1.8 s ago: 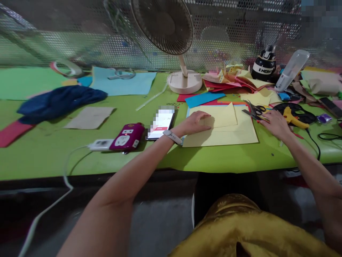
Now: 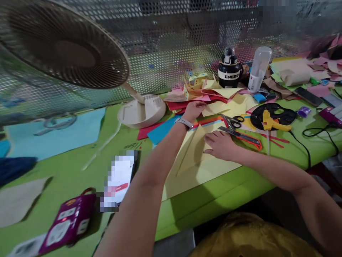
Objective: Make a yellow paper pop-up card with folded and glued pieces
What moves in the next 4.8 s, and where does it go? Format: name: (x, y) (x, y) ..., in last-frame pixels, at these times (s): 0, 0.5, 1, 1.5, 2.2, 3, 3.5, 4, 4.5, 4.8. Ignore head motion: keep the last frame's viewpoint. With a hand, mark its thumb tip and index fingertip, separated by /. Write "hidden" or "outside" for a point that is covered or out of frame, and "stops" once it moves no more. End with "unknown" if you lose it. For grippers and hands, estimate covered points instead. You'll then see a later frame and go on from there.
triangular yellow paper piece: (206, 146) (206, 146) (197, 150) (199, 148) (196, 153) (183, 149) (186, 145) (197, 148) stops
left hand: (207, 107)/(207, 106) (206, 115)/(207, 109) (196, 137)/(195, 130) (200, 156)/(196, 134) (192, 145)/(194, 142) (183, 141)/(186, 142) (190, 140)/(192, 142) (199, 152)/(201, 150) (200, 150)/(200, 153) (198, 152)/(199, 153)
right hand: (203, 152)/(204, 139) (201, 161)/(203, 141) (203, 157)/(202, 141) (213, 137)/(203, 137) (209, 134)/(202, 132) (200, 142)/(212, 139) (204, 139)/(203, 136) (207, 143)/(207, 143) (207, 148)/(207, 148) (207, 147)/(209, 147)

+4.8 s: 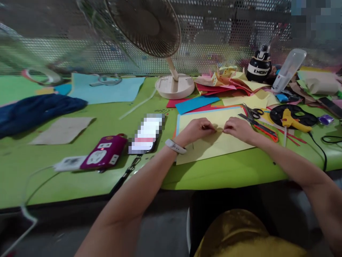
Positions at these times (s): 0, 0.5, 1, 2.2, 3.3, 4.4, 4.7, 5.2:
triangular yellow paper piece: (219, 122) (217, 123) (218, 122) (211, 123) (222, 122) (216, 124) stops
left hand: (215, 131)/(215, 133) (208, 130)/(203, 131) (208, 130)/(203, 131) unknown
right hand: (223, 130)/(224, 132) (226, 128)/(227, 130) (228, 128)/(230, 129) (228, 127)/(230, 128) (232, 128)/(232, 128) (215, 145)/(214, 125) stops

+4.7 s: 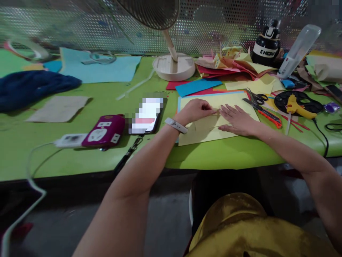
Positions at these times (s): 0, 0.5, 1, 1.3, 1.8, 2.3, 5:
triangular yellow paper piece: (218, 109) (220, 110) (221, 113) (222, 112) (229, 111) (225, 110) (229, 110)
left hand: (216, 112)/(210, 114) (219, 106)/(217, 99) (234, 129)/(223, 107) (234, 129)/(223, 107) (237, 129)/(225, 108) (236, 135)/(226, 108) (223, 115)/(211, 117)
right hand: (218, 129)/(215, 111) (219, 128)/(217, 111) (222, 127)/(217, 113) (222, 128)/(218, 112) (242, 123)/(245, 108) (228, 111)/(230, 113) (238, 113)/(237, 113)

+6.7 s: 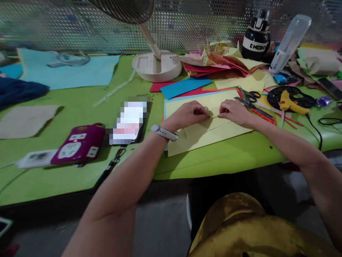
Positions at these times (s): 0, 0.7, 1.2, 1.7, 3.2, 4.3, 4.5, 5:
right hand: (218, 115)/(220, 116) (220, 116)/(219, 115) (223, 116)/(222, 116) (223, 109)/(225, 106) (209, 145)/(212, 115) (228, 110)/(231, 107) (227, 113)/(231, 115) (226, 119)/(231, 119)

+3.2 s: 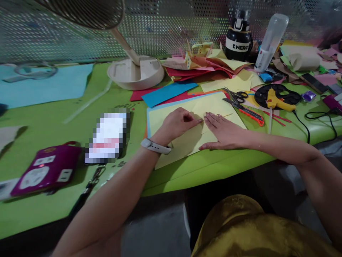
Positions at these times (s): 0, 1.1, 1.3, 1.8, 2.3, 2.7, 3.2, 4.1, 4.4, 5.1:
triangular yellow paper piece: (204, 114) (206, 117) (206, 117) (206, 118) (209, 116) (210, 116) (211, 116) (211, 116) (211, 117) (204, 118)
left hand: (201, 121)/(192, 125) (197, 122)/(189, 124) (197, 123)/(188, 124) (197, 123)/(189, 124) (216, 141)/(214, 118) (216, 143)/(214, 116) (215, 143)/(216, 119) stops
right hand: (199, 152)/(201, 119) (216, 113)/(220, 109) (216, 116)/(221, 118) (215, 122)/(221, 121) (215, 122)/(221, 122) (214, 122)/(221, 122) (216, 121)/(221, 122) (221, 123)/(222, 122) (226, 122)/(228, 122) (201, 122)/(200, 107)

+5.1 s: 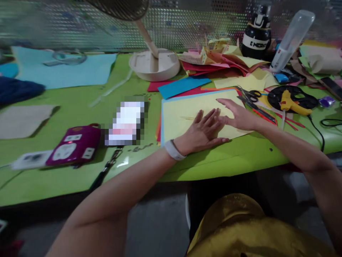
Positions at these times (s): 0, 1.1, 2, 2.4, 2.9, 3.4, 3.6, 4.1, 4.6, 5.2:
triangular yellow paper piece: (215, 114) (204, 115) (210, 112) (209, 110) (210, 111) (210, 113) (210, 113) (209, 112) (206, 112) (212, 113)
left hand: (225, 141)/(228, 118) (202, 135)/(195, 108) (200, 118)/(201, 119) (201, 117)/(201, 118) (202, 118)/(202, 119) (202, 122)/(200, 127) (202, 119)/(202, 122) (202, 117)/(199, 120) (196, 111)/(196, 110) (217, 133)/(215, 110)
right hand: (212, 118)/(212, 103) (209, 123)/(210, 105) (223, 114)/(219, 117) (220, 114)/(217, 115) (220, 113)/(218, 115) (222, 114)/(220, 119) (221, 114)/(220, 118) (218, 111)/(220, 114) stops

